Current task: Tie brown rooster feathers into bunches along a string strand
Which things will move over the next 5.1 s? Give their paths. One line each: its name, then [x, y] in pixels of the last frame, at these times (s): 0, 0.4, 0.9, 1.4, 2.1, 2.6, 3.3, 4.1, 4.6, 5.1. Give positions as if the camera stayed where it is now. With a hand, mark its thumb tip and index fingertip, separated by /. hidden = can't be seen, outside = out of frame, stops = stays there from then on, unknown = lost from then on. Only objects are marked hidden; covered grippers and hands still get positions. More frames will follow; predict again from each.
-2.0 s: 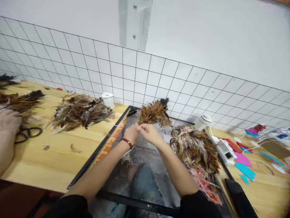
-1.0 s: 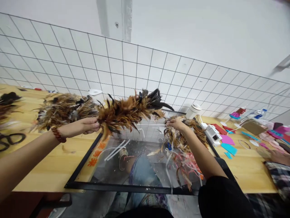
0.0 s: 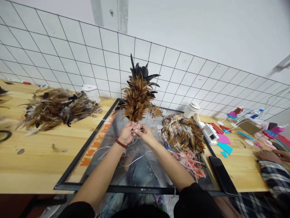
brown and black feather bunch: [138, 96] [131, 99] [128, 99] [125, 99] [127, 102] [131, 101] [147, 116] [102, 80] [102, 82] [115, 94]
white string strand: [131, 161] [130, 157] [142, 139] [147, 142] [148, 144] [149, 146] [145, 142] [139, 123] [140, 138] [142, 139]
left hand: [136, 121]/[137, 125] [130, 123]/[133, 125] [130, 123]/[131, 125] [128, 122]/[129, 124] [130, 123]/[131, 126] [132, 128]/[131, 128] [126, 127]/[129, 123] [91, 119]/[86, 122] [111, 112]/[114, 115] [122, 120]/[125, 120]
right hand: [135, 129]/[137, 128] [138, 132]/[139, 136] [147, 120]/[150, 124] [148, 119]/[149, 121] [130, 123]/[133, 122] [137, 125]/[137, 129] [128, 112]/[128, 114] [162, 126]/[163, 129] [163, 130]/[162, 132] [154, 116]/[156, 116]

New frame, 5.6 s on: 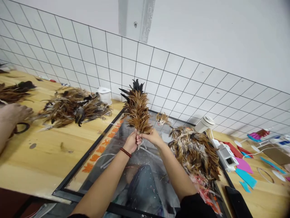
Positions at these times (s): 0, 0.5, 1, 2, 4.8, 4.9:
brown and black feather bunch: [137, 109] [139, 110] [144, 108] [143, 101] [144, 124] [146, 126]
white string strand: [150, 152] [145, 151] [145, 152] [150, 143] [156, 162] [161, 163]
left hand: [139, 128]/[138, 134] [139, 131]/[138, 135] [141, 129]/[139, 133] [140, 127]/[136, 130] [113, 127]/[111, 134] [115, 127]/[112, 134]
right hand: [141, 135]/[141, 135] [141, 134]/[143, 134] [144, 135]/[144, 132] [148, 134]/[148, 138] [236, 141]/[229, 134] [203, 138]/[191, 134]

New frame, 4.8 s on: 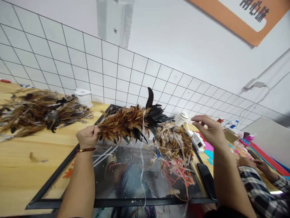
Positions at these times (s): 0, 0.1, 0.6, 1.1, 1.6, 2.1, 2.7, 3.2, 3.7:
brown and black feather bunch: [129, 122] [131, 124] [122, 104] [113, 91] [115, 108] [112, 105] [103, 102] [111, 107] [119, 103]
white string strand: [142, 154] [147, 155] [164, 170] [156, 171] [131, 125] [138, 132] [135, 143] [138, 148] [137, 149]
small brown feather tuft: hidden hidden hidden hidden hidden hidden [145, 116] [127, 121] [126, 120]
left hand: [98, 127]/[96, 135] [100, 127]/[97, 135] [101, 127]/[100, 130] [114, 125]/[116, 125] [114, 127]/[115, 128] [115, 127]/[114, 127] [112, 125]/[113, 127] [115, 126]/[119, 128] [124, 126]/[123, 130]
right hand: [196, 124]/[192, 121] [174, 125]/[166, 122] [190, 169]/[181, 165] [122, 135]/[123, 122] [142, 120]/[142, 126] [144, 131]/[144, 136] [142, 118]/[143, 120] [126, 127]/[127, 127] [124, 127]/[127, 126]

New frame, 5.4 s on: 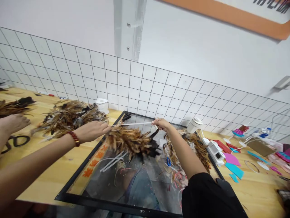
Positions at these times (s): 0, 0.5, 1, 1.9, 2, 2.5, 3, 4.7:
brown and black feather bunch: [132, 142] [109, 104] [92, 100] [122, 109] [119, 110] [124, 113] [131, 113] [140, 115]
white string strand: [138, 124] [139, 138] [140, 140] [141, 167] [140, 168] [140, 167] [138, 166] [155, 153]
left hand: [105, 129]/[107, 127] [93, 133]/[86, 136] [101, 127]/[103, 128] [127, 134]/[127, 135] [126, 135]/[126, 135] [129, 133]/[130, 136] [133, 134]/[132, 137] [136, 141]/[133, 140]
right hand: [150, 122]/[152, 125] [160, 140]/[160, 143] [169, 149]/[170, 155] [158, 126]/[161, 128] [160, 128]/[163, 128] [134, 134]/[137, 134] [132, 135]/[134, 135] [141, 136]/[142, 139]

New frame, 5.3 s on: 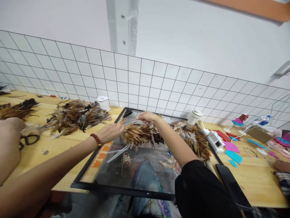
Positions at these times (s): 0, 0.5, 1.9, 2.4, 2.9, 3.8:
brown and black feather bunch: [143, 134] [121, 101] [131, 106] [140, 112] [146, 121] [134, 125]
white string strand: [130, 123] [142, 130] [151, 161] [156, 162] [155, 161] [169, 153]
left hand: [120, 132]/[120, 132] [102, 132]/[97, 136] [133, 127]/[135, 129] [139, 132]/[139, 135] [135, 138]/[136, 137] [103, 143]/[96, 142]

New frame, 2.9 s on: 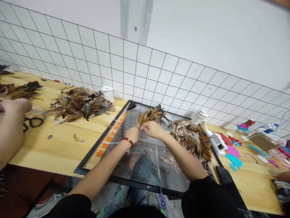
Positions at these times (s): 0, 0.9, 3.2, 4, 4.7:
brown and black feather bunch: [150, 116] [139, 118] [163, 110] [158, 107] [163, 117]
white string strand: [157, 156] [172, 150] [150, 136] [167, 162] [156, 169]
left hand: [139, 132]/[139, 131] [107, 133]/[101, 132] [149, 133]/[147, 133] [147, 131]/[146, 133] [143, 132]/[143, 134]
right hand: [143, 127]/[143, 131] [162, 130]/[161, 131] [147, 132]/[143, 134] [158, 137]/[156, 140] [141, 135]/[138, 138]

